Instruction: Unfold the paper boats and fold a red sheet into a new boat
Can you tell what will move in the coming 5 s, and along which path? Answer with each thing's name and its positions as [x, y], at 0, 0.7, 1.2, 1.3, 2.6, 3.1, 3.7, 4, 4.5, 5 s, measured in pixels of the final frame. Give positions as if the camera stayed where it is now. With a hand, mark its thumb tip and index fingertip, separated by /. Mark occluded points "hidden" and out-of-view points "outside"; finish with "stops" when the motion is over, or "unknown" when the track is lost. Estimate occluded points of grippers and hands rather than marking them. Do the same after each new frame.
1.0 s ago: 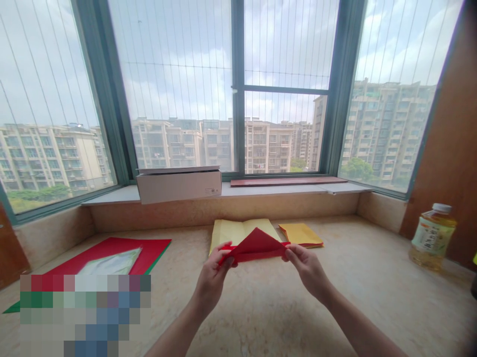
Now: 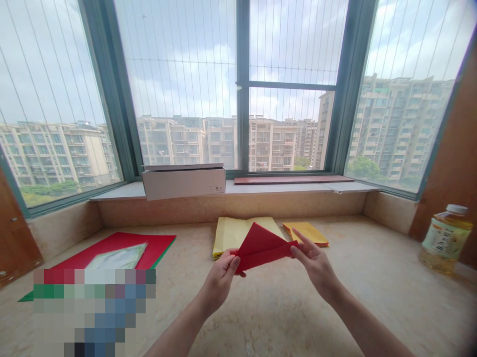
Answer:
folded red paper: [261, 247] [254, 247] [259, 240] [260, 240] [262, 240] [259, 246] [248, 244] [247, 244] [255, 254] [263, 267]
left hand: [242, 256]/[252, 264] [238, 253]/[243, 265] [234, 248]/[239, 244] [233, 247]/[236, 243] [242, 261]/[243, 248] [241, 260]/[244, 253] [261, 268]/[262, 259] [252, 261]/[254, 252] [257, 265]/[263, 269] [262, 270]/[270, 289]
right hand: [293, 246]/[289, 234] [286, 256]/[281, 243] [295, 251]/[290, 241] [295, 251]/[291, 241] [294, 251]/[290, 243] [287, 255]/[280, 247] [264, 280]/[252, 265] [269, 275]/[256, 266] [277, 260]/[274, 252] [277, 260]/[266, 267]

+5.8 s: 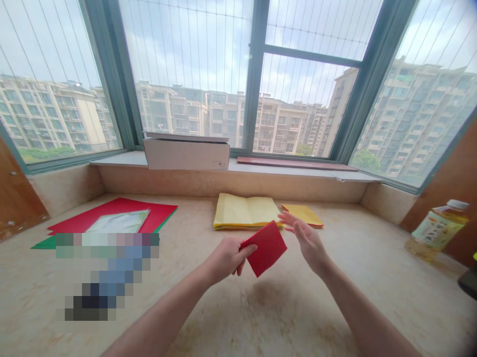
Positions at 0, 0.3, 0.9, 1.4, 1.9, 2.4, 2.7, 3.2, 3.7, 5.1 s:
folded red paper: [265, 248] [267, 251] [256, 257] [258, 262] [260, 259] [262, 261] [262, 261] [261, 261] [274, 249] [269, 245]
left hand: [258, 246]/[250, 263] [261, 248]/[257, 260] [250, 239]/[246, 249] [252, 242]/[251, 252] [255, 236]/[255, 250] [260, 237]/[258, 249] [263, 240]/[262, 246] [260, 237]/[257, 243] [266, 244]/[268, 246] [268, 263]/[260, 226]
right hand: [291, 225]/[280, 216] [282, 234]/[266, 239] [271, 252]/[256, 261] [271, 253]/[258, 261] [270, 242]/[263, 243] [273, 238]/[263, 229] [276, 237]/[265, 243] [276, 235]/[263, 240] [281, 234]/[278, 224] [289, 239]/[279, 240]

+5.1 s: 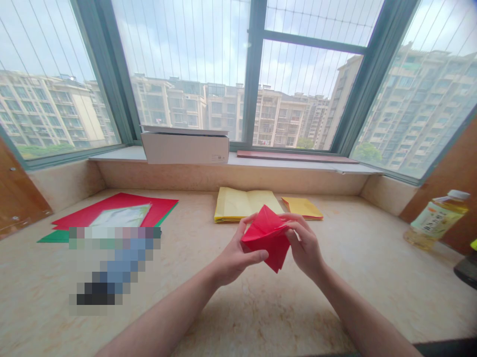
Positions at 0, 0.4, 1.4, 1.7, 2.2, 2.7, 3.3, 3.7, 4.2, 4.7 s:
folded red paper: [268, 236] [270, 241] [263, 244] [263, 246] [264, 248] [260, 233] [264, 238] [267, 239] [266, 230] [271, 224]
left hand: [267, 253]/[260, 218] [265, 241]/[262, 225] [254, 227]/[258, 231] [258, 230]/[256, 230] [256, 227]/[248, 214] [260, 239]/[250, 213] [269, 241]/[269, 222] [270, 245]/[274, 224] [265, 240]/[262, 223] [262, 235]/[260, 235]
right hand: [288, 230]/[278, 231] [282, 222]/[276, 216] [276, 229]/[266, 225] [274, 232]/[262, 230] [277, 228]/[266, 230] [268, 240]/[258, 228] [269, 238]/[262, 229] [273, 240]/[269, 221] [271, 237]/[277, 222] [276, 235]/[275, 230]

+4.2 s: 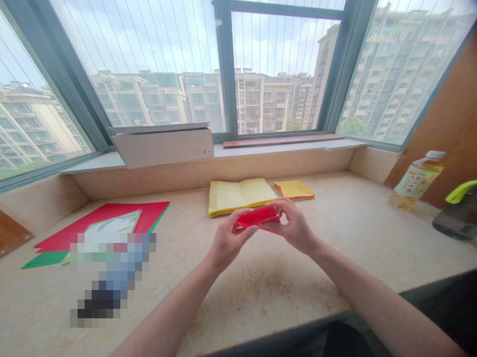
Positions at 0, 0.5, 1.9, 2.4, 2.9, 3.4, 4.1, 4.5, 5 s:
left hand: [257, 228]/[253, 211] [254, 224]/[252, 223] [261, 233]/[261, 230] [252, 221]/[256, 228] [255, 224]/[259, 233] [264, 234]/[255, 204] [249, 220]/[253, 209] [237, 212]/[253, 210] [262, 225]/[262, 217]
right hand: [264, 223]/[267, 209] [268, 221]/[266, 217] [266, 230]/[270, 205] [283, 216]/[271, 236] [288, 211]/[276, 239] [270, 221]/[267, 237] [267, 222]/[266, 208] [275, 221]/[262, 213] [266, 220]/[267, 205]

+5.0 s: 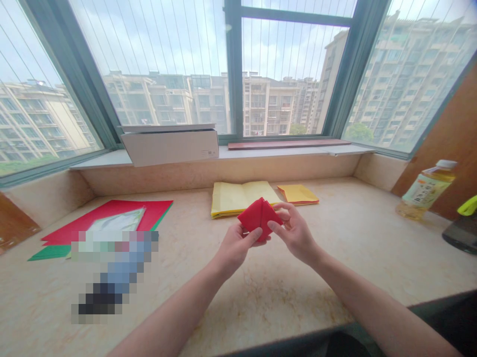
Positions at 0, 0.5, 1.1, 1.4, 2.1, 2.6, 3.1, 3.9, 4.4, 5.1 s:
folded red paper: [260, 220] [258, 221] [260, 220] [259, 220] [262, 216] [263, 219] [262, 234] [279, 224] [287, 223] [279, 231]
left hand: [266, 229]/[266, 221] [270, 232]/[268, 226] [273, 234]/[270, 227] [269, 234]/[270, 228] [271, 236]/[275, 257] [262, 226]/[254, 210] [262, 231]/[262, 228] [262, 228]/[256, 232] [274, 248]/[263, 253] [283, 258]/[274, 220]
right hand: [270, 223]/[272, 209] [268, 223]/[266, 211] [272, 219]/[266, 228] [272, 226]/[264, 228] [271, 225]/[270, 240] [271, 224]/[262, 225] [265, 233]/[261, 231] [292, 206]/[282, 205] [306, 198]/[293, 200] [303, 207]/[289, 210]

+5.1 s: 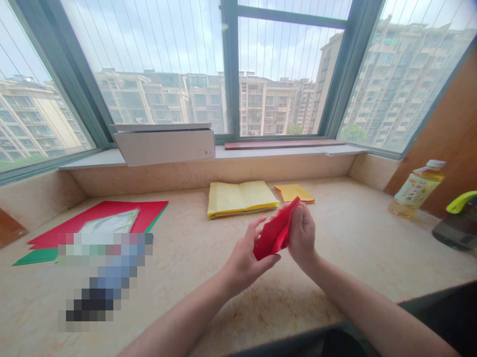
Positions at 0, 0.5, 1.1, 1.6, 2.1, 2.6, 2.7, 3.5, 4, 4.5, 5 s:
folded red paper: [276, 231] [275, 226] [266, 221] [265, 223] [268, 228] [270, 227] [271, 228] [269, 227] [265, 219] [265, 218] [256, 214]
left hand: [280, 258]/[270, 220] [277, 248]/[284, 238] [266, 232]/[254, 215] [273, 240]/[271, 237] [274, 248]/[272, 252] [277, 254]/[272, 259] [275, 254]/[268, 260] [274, 244]/[271, 255] [258, 226]/[272, 246] [265, 230]/[274, 252] [248, 228]/[244, 208]
right hand: [299, 207]/[285, 210] [294, 204]/[282, 206] [262, 222]/[259, 218] [269, 217]/[261, 229] [277, 213]/[261, 219] [291, 202]/[267, 211] [293, 201]/[271, 204] [282, 207]/[267, 215] [268, 221]/[254, 229] [268, 222]/[258, 231] [261, 223]/[253, 230]

